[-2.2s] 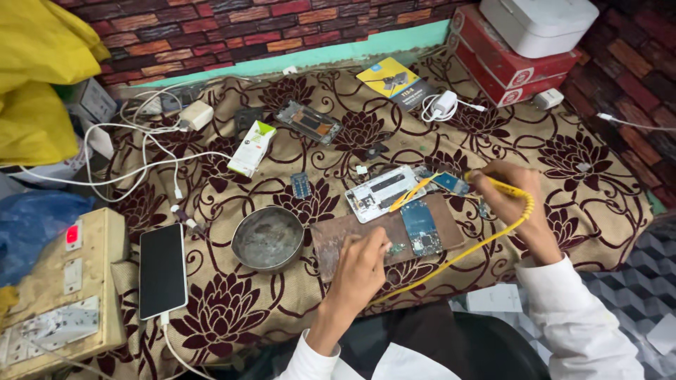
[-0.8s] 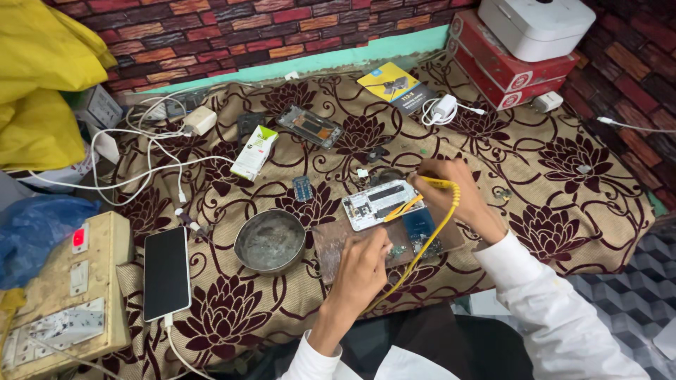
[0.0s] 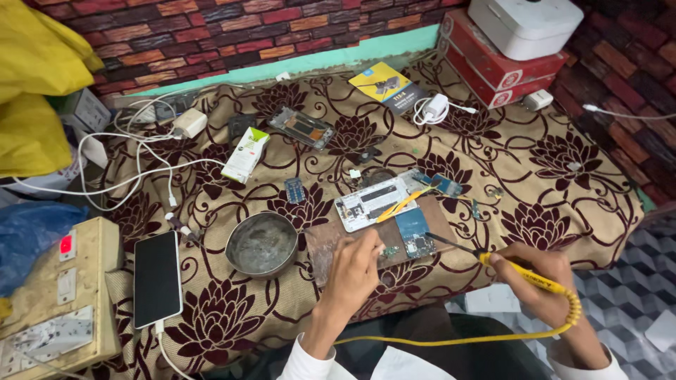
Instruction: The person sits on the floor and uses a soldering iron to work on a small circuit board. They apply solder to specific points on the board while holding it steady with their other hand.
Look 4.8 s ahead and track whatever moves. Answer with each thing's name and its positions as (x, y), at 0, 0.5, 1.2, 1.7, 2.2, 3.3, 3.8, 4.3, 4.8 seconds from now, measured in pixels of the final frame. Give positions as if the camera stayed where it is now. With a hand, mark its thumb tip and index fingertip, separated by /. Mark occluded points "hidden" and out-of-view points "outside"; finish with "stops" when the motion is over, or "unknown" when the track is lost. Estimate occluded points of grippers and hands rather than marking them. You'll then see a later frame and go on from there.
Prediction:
yellow soldering iron: (496, 262) (498, 273) (497, 275) (496, 274) (496, 273) (468, 286) (461, 280) (465, 269) (464, 271)
right hand: (497, 260)/(495, 261) (497, 274)/(499, 273) (495, 275)/(497, 274) (496, 275)/(498, 273) (495, 274)/(497, 273) (461, 282)/(466, 282) (455, 282)/(464, 288) (465, 266)/(466, 270) (461, 271)/(471, 279)

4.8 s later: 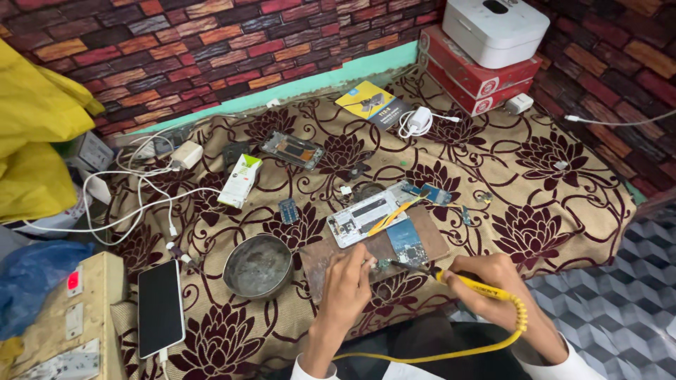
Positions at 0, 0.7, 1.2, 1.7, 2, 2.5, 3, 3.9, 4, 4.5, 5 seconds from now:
yellow soldering iron: (450, 279) (444, 279) (440, 288) (438, 283) (437, 285) (439, 278) (437, 281) (438, 284) (436, 285) (439, 279) (438, 280)
right hand: (447, 279)/(458, 286) (444, 280)/(452, 284) (439, 291)/(447, 293) (438, 284)/(445, 289) (435, 292)/(445, 293) (441, 280)/(443, 284) (434, 280)/(443, 286) (433, 285)/(441, 288) (431, 286)/(442, 290) (440, 279)/(448, 283) (440, 281)/(449, 284)

